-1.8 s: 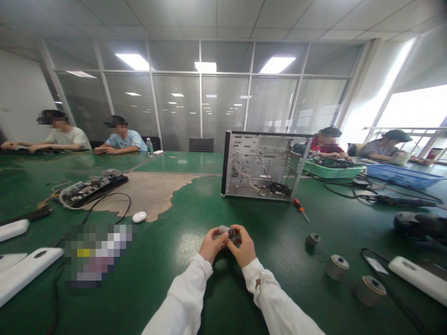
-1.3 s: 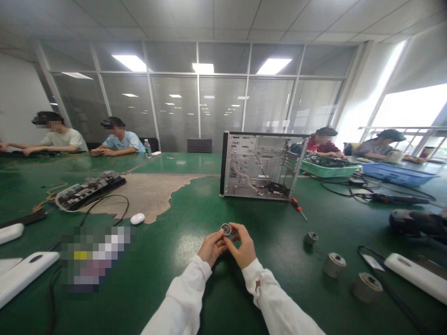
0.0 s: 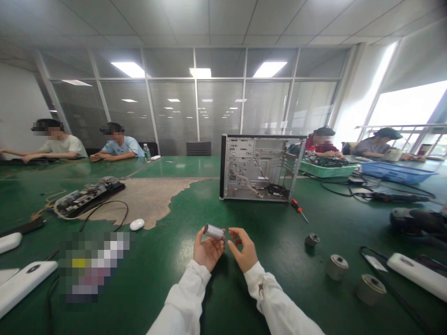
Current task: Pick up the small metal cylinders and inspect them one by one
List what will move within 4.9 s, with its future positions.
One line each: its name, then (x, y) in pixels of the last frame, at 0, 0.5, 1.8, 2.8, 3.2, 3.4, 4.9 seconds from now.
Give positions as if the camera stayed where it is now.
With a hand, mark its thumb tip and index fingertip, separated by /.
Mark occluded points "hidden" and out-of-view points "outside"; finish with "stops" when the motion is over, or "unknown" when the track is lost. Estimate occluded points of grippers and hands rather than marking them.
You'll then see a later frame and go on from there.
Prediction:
shiny metal cylinder: (214, 232) (216, 235) (226, 243) (230, 240) (231, 239) (232, 234) (224, 237)
left hand: (207, 228)/(224, 230) (209, 229)/(226, 231) (232, 255)/(229, 230) (225, 253)/(230, 226) (231, 247)/(225, 226) (223, 233)/(225, 235) (227, 240)/(219, 230)
right hand: (232, 243)/(229, 231) (230, 239)/(229, 234) (230, 239)/(229, 231) (234, 234)/(238, 234) (236, 235)/(239, 234) (237, 234)/(240, 229) (233, 238)/(234, 228)

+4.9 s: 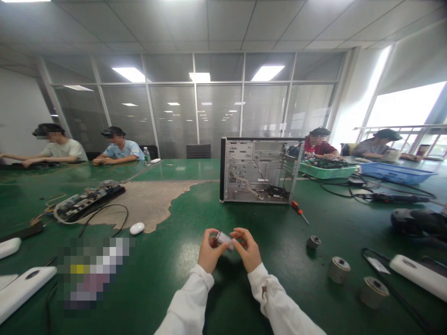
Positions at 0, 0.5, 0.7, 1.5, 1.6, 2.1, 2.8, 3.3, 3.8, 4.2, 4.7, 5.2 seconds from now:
shiny metal cylinder: (224, 240) (211, 238) (210, 240) (220, 243) (220, 244) (226, 248) (226, 249) (218, 245) (218, 245) (218, 245) (234, 251) (262, 254)
left hand: (228, 243)/(219, 233) (210, 231)/(218, 232) (211, 233)/(221, 232) (222, 250)/(217, 228) (223, 253)/(217, 231) (226, 260)/(228, 247) (229, 261)/(230, 247) (221, 254)/(221, 241) (213, 255)/(220, 237) (208, 247)/(215, 238) (216, 253)/(224, 245) (217, 250)/(222, 243)
right hand: (233, 241)/(235, 231) (236, 236)/(237, 231) (236, 237)/(237, 231) (235, 238)/(234, 236) (234, 238)/(234, 237) (230, 243)/(229, 239) (231, 242)/(228, 241) (238, 249)/(236, 250) (253, 229)/(251, 230) (253, 230)/(253, 229) (234, 257)/(228, 248) (284, 245)/(286, 240)

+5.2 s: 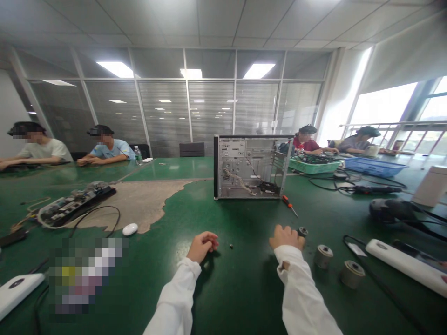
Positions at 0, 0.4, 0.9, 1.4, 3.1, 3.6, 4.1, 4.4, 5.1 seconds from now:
shiny metal cylinder: (255, 247) (277, 248) (308, 250) stops
dull metal cylinder: (352, 274) (352, 274) (352, 274) (352, 274) (352, 274) (351, 273) (315, 280) (228, 253) (213, 239)
left hand: (211, 246)/(217, 239) (211, 245)/(215, 238) (211, 244)/(215, 238) (212, 239)/(215, 233) (214, 237)/(216, 232) (213, 237)/(215, 231) (213, 238)/(215, 233) (211, 239)/(213, 233) (215, 246)/(214, 231)
right hand: (274, 237)/(277, 233) (301, 232)/(298, 232) (232, 250)/(224, 252) (314, 237)/(311, 235) outside (347, 262)/(362, 245) (311, 282)/(311, 261) (226, 261)/(223, 238) (222, 249)/(220, 232)

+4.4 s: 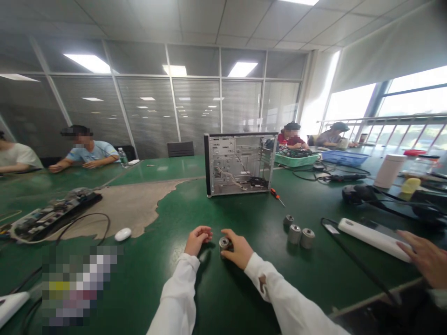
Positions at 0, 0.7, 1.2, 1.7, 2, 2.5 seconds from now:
dull metal cylinder: (225, 246) (210, 235) (206, 232) (213, 234) (215, 234) (219, 231)
left hand: (208, 235)/(210, 230) (212, 241)/(211, 227) (207, 235)/(201, 226) (212, 231)/(206, 231) (213, 231)/(209, 231) (218, 232)/(218, 231)
right hand: (224, 253)/(220, 233) (219, 243)/(216, 228) (219, 247)/(215, 231) (217, 240)/(217, 232) (218, 238)/(219, 230) (220, 235)/(219, 225)

